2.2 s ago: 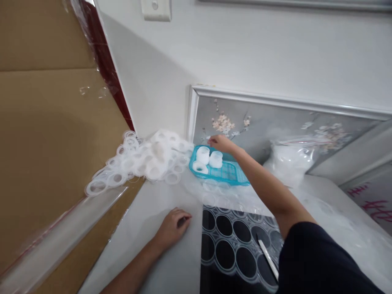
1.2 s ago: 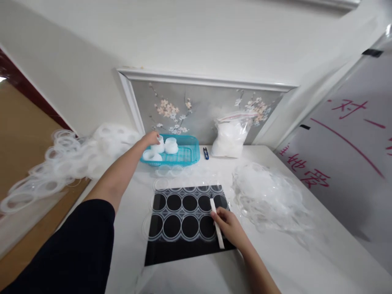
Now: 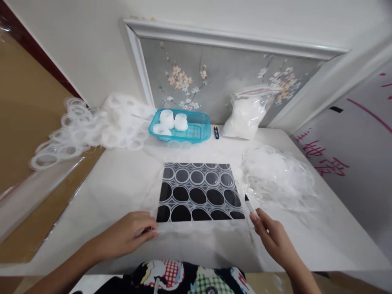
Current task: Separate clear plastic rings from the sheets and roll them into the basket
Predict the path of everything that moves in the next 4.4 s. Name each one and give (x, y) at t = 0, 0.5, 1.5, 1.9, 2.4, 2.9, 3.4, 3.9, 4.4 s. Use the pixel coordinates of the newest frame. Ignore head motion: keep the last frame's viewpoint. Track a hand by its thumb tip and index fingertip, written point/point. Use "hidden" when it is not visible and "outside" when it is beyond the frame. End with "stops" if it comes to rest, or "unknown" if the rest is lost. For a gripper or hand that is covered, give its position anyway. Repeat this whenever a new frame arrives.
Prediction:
white craft knife: (252, 212) (226, 188) (184, 175) (184, 178) (199, 155) (201, 179) (196, 200) (216, 183) (216, 181)
clear plastic ring sheet: (197, 193) (192, 183) (197, 185) (197, 184) (197, 184) (200, 186) stops
bunch of clear plastic rings: hidden hidden hidden hidden (190, 147) (182, 180) (184, 180) (196, 179) (197, 179)
left hand: (156, 231)/(152, 241) (164, 189)/(169, 183) (168, 202)/(169, 189) (167, 203)/(170, 189) (165, 204)/(169, 189) (181, 206)/(182, 192) (180, 206)/(182, 191) (188, 201)/(188, 191) (194, 203)/(195, 190)
right hand: (251, 217)/(259, 229) (222, 182)/(218, 183) (165, 180)/(171, 182) (167, 181)/(170, 183) (182, 152)/(181, 156) (184, 181)/(186, 184) (183, 190)/(181, 191) (199, 182)/(200, 187) (200, 181)/(200, 184)

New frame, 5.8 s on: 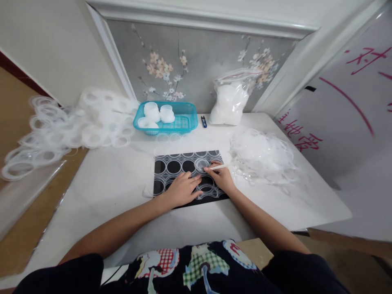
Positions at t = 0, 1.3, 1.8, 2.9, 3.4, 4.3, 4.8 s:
white craft knife: (216, 167) (236, 167) (233, 182) (226, 168) (234, 171) (217, 169) (216, 174)
bunch of clear plastic rings: (202, 166) (216, 164) (216, 164) (216, 165) (217, 165) (203, 166) (203, 167)
left hand: (203, 192)/(202, 180) (219, 188)/(217, 176) (217, 189)/(218, 176) (216, 191)/(217, 178) (216, 191)/(217, 178) (203, 189)/(202, 177) (203, 190)/(202, 177)
right hand: (205, 167)/(204, 173) (220, 166)/(219, 168) (218, 172)/(214, 173) (218, 167)/(217, 169) (218, 170)/(217, 171) (205, 168)/(205, 171) (203, 173)/(202, 175)

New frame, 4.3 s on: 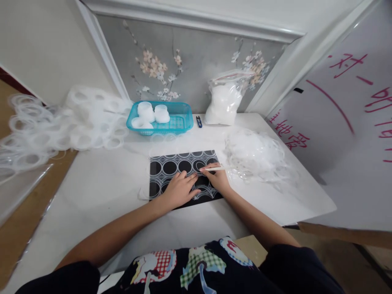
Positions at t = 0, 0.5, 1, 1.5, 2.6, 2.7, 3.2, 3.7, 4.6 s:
white craft knife: (213, 169) (212, 174) (211, 164) (203, 170) (190, 168) (189, 168) (180, 176) (180, 161) (171, 165)
clear plastic ring sheet: (184, 171) (184, 172) (183, 173) (185, 173) (189, 177) stops
bunch of clear plastic rings: (199, 167) (200, 167) (196, 166) (185, 168) (169, 171) (169, 171) (170, 172) (158, 168) (157, 171)
left hand: (200, 190)/(199, 177) (200, 191)/(199, 178) (192, 196)/(192, 180) (187, 194)/(186, 181) (181, 194)/(174, 182) (181, 195)/(174, 182) (180, 194)/(173, 184) (174, 192)/(169, 180) (171, 194)/(164, 186)
right hand: (202, 168)/(202, 171) (199, 173)/(199, 175) (196, 162)/(195, 165) (185, 172)/(184, 175) (170, 174)/(171, 175) (171, 174)/(171, 176) (170, 179)/(168, 180) (164, 163)/(164, 165) (155, 175)/(157, 176)

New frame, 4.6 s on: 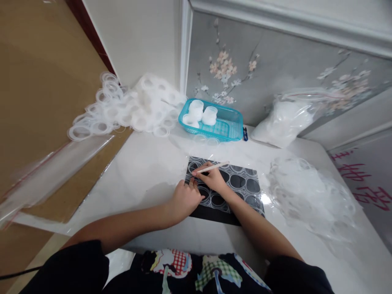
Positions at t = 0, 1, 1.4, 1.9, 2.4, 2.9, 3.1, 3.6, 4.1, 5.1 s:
white craft knife: (211, 167) (260, 136) (263, 180) (292, 199) (284, 211) (298, 234) (333, 245) (380, 268) outside (306, 243)
bunch of clear plastic rings: (195, 168) (237, 123) (230, 181) (245, 197) (240, 196) (252, 198) (264, 202) (280, 212) (283, 218) (249, 197)
left hand: (201, 195)/(195, 184) (200, 191)/(191, 187) (226, 183)/(220, 184) (255, 187)/(231, 182) (246, 184)/(225, 171) (250, 199)/(232, 185) (247, 205)/(227, 190) (255, 219)/(240, 203) (252, 231)/(254, 222) (253, 197)/(248, 187)
right hand: (193, 171)/(194, 173) (231, 129)/(225, 130) (241, 175)/(234, 176) (261, 192)/(252, 188) (246, 203)/(241, 202) (264, 234)/(261, 226) (357, 256)/(325, 242) outside/(342, 247) outside/(340, 244) (269, 250)/(263, 239)

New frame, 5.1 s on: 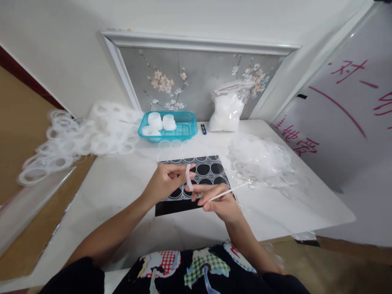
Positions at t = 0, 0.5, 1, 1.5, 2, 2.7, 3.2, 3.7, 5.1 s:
white craft knife: (225, 194) (241, 185) (242, 194) (243, 179) (238, 169) (234, 168) (238, 170) (238, 171) (202, 190)
bunch of clear plastic rings: (189, 177) (175, 164) (171, 155) (139, 127) (147, 131) (150, 132) (152, 131) (153, 129) (171, 152)
left hand: (194, 177)/(194, 171) (167, 148)/(191, 159) (168, 144)/(181, 150) (146, 126)/(140, 123) (152, 132)/(146, 129) (150, 136)/(147, 124) (156, 132)/(149, 118) (154, 129)/(151, 117) (174, 154)/(177, 142)
right hand: (203, 209)/(199, 203) (226, 178)/(224, 177) (225, 185)/(223, 184) (260, 173)/(255, 174) (252, 163)/(250, 163) (242, 163)/(240, 164) (222, 168)/(221, 168) (222, 168)/(220, 169) (202, 176)/(197, 170)

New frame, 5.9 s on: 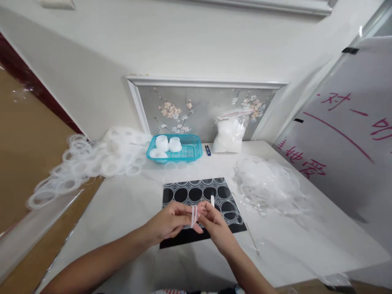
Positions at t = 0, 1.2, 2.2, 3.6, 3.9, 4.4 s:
white craft knife: (213, 203) (211, 203) (212, 202) (256, 206) (320, 173) (231, 160)
clear plastic ring sheet: (196, 201) (196, 201) (196, 201) (198, 186) (206, 192) (198, 193)
bunch of clear plastic rings: (194, 216) (160, 141) (161, 141) (165, 143) stops
left hand: (198, 218)/(204, 215) (164, 137)/(161, 138) (167, 139)/(165, 141) (136, 179)/(132, 183) (120, 149)/(118, 149) (163, 157)/(164, 154)
right hand: (196, 212)/(195, 213) (192, 213)/(189, 213) (195, 211)/(192, 211) (252, 205)/(249, 216) (313, 172)/(303, 179) (228, 154)/(228, 160)

